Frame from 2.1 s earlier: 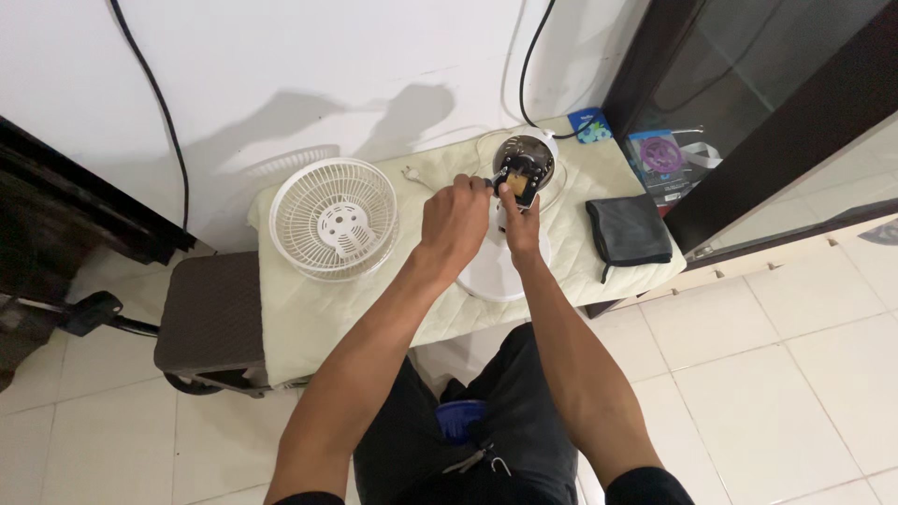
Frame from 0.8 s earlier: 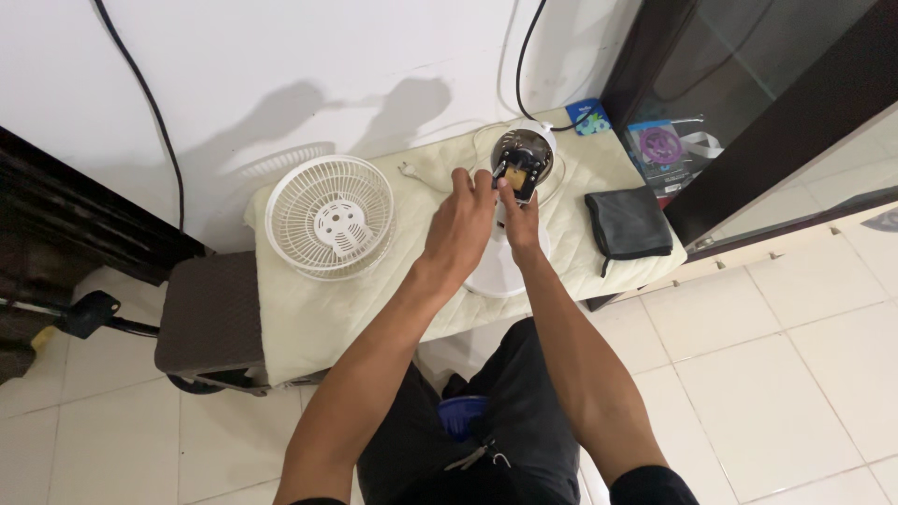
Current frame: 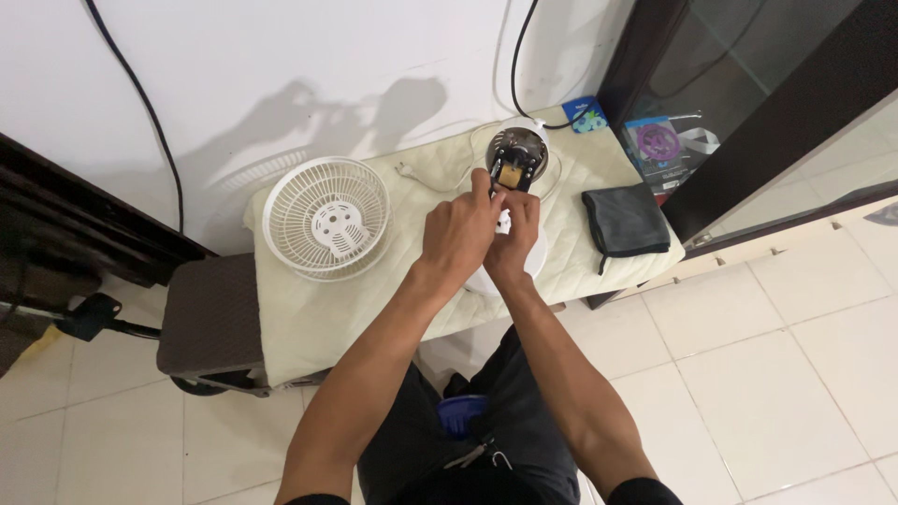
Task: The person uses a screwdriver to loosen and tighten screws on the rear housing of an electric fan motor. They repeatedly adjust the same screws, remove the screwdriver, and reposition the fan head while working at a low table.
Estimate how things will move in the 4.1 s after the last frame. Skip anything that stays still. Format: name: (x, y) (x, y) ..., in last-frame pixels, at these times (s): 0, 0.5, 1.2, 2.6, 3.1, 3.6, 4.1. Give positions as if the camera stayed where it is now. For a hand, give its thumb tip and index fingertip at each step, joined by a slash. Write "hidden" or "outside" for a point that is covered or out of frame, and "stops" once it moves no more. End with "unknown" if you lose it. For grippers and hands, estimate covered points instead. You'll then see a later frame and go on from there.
left hand: (503, 198)/(481, 191) (487, 226)/(494, 202) (485, 220)/(487, 192) (482, 223)/(495, 194) (490, 215)/(490, 193) stops
right hand: (485, 205)/(496, 190) (491, 205)/(495, 187) (496, 198)/(482, 191) (506, 190)/(484, 187) (504, 198)/(487, 188) (500, 189)/(484, 181) (504, 188)/(482, 189)

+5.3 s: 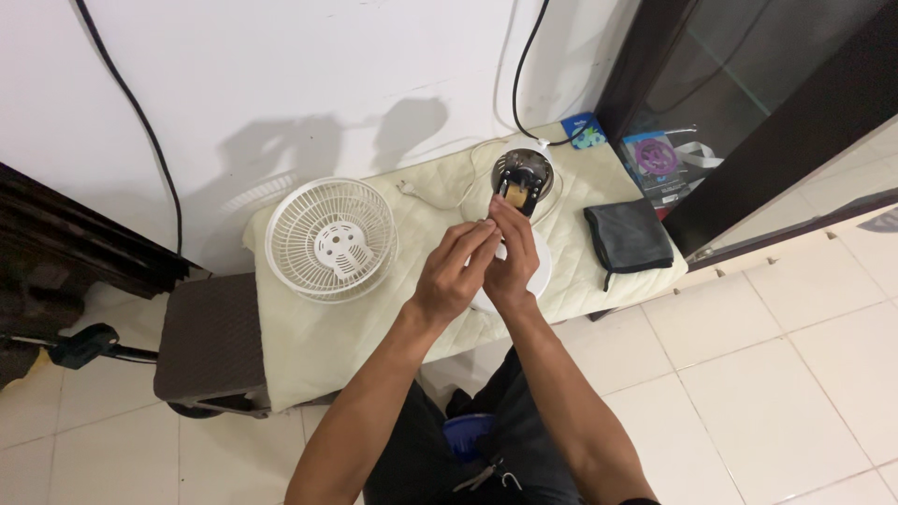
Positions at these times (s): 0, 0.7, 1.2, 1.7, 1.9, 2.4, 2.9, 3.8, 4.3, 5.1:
right hand: (484, 224)/(492, 209) (484, 226)/(491, 209) (490, 234)/(509, 217) (507, 217)/(484, 205) (507, 207)/(484, 201) (508, 204)/(489, 202) (512, 202)/(489, 203) (512, 203)/(491, 200) (503, 207)/(484, 203) (506, 205)/(491, 203)

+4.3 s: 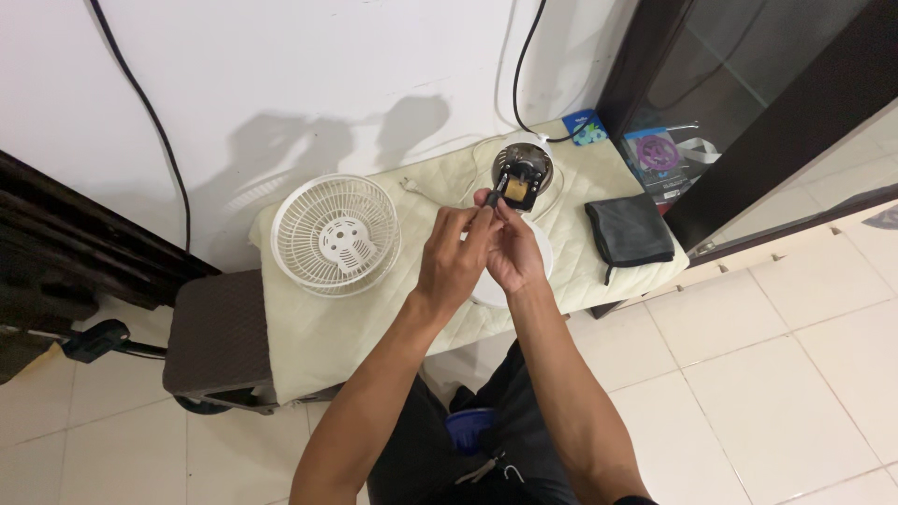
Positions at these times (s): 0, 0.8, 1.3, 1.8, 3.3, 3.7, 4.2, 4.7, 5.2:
right hand: (503, 200)/(484, 196) (506, 199)/(491, 196) (506, 196)/(492, 198) (493, 217)/(509, 196) (488, 216)/(500, 196) (504, 207)/(487, 194) (516, 197)/(490, 193) (515, 200)/(492, 194) (505, 203)/(487, 193)

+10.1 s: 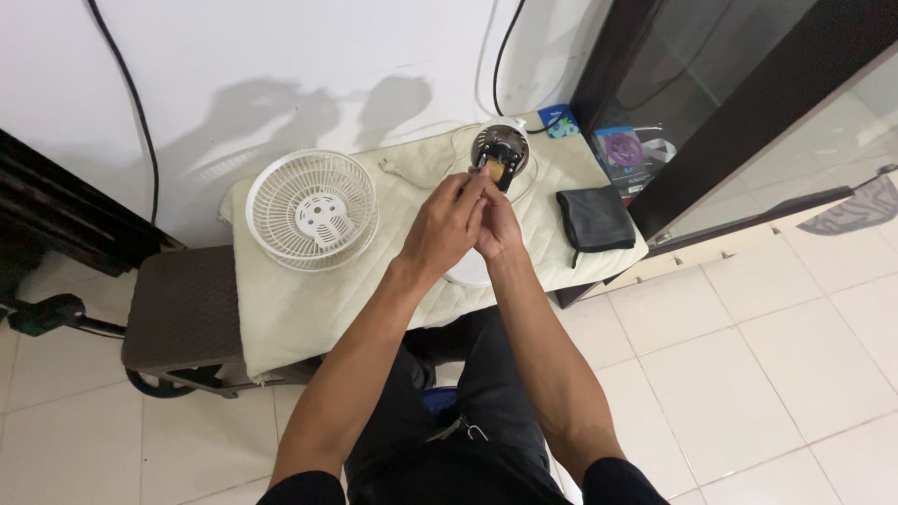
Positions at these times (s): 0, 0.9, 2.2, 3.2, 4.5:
left hand: (479, 203)/(484, 175) (465, 196)/(471, 170) (471, 200)/(473, 177) (469, 209)/(480, 194) (475, 211)/(481, 197)
right hand: (485, 173)/(471, 171) (485, 177)/(473, 159) (489, 170)/(471, 171) (476, 190)/(478, 177) (470, 194)/(478, 180)

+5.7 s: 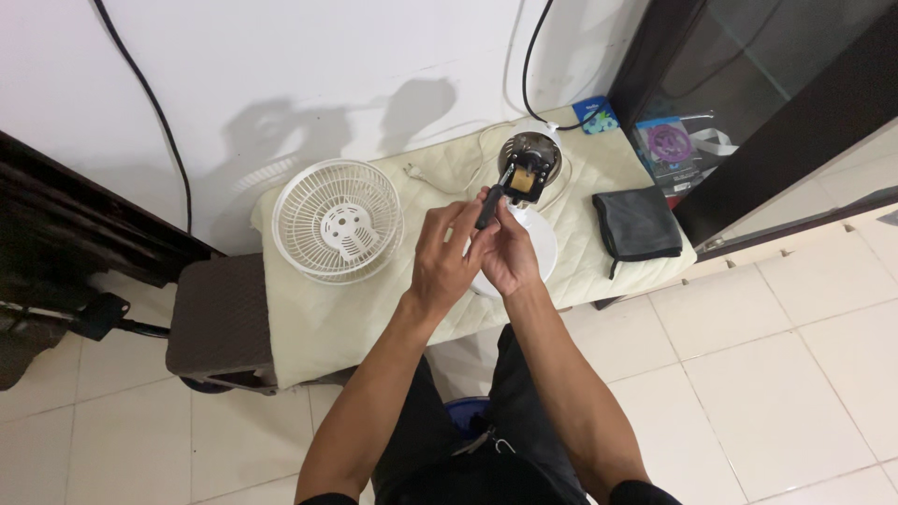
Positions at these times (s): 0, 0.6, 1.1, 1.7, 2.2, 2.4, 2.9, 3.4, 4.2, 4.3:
black-handled screwdriver: (490, 205) (495, 199) (495, 196) (496, 193) (502, 191) (503, 191) (500, 197) (503, 210) (500, 199) (499, 202)
left hand: (485, 230)/(476, 206) (490, 229)/(492, 212) (482, 230)/(489, 209) (500, 238)/(508, 222) (497, 235)/(507, 215) (491, 231)/(507, 214) (494, 227)/(501, 213) (486, 224)/(492, 206) (497, 210)/(499, 185) (496, 208)/(498, 186)
right hand: (505, 199)/(486, 193) (510, 193)/(487, 189) (510, 194)/(489, 190) (510, 196)/(490, 197) (518, 193)/(496, 197) (520, 194)/(497, 198) (513, 205)/(498, 190) (498, 219)/(504, 206) (480, 222)/(494, 209) (483, 221)/(491, 211)

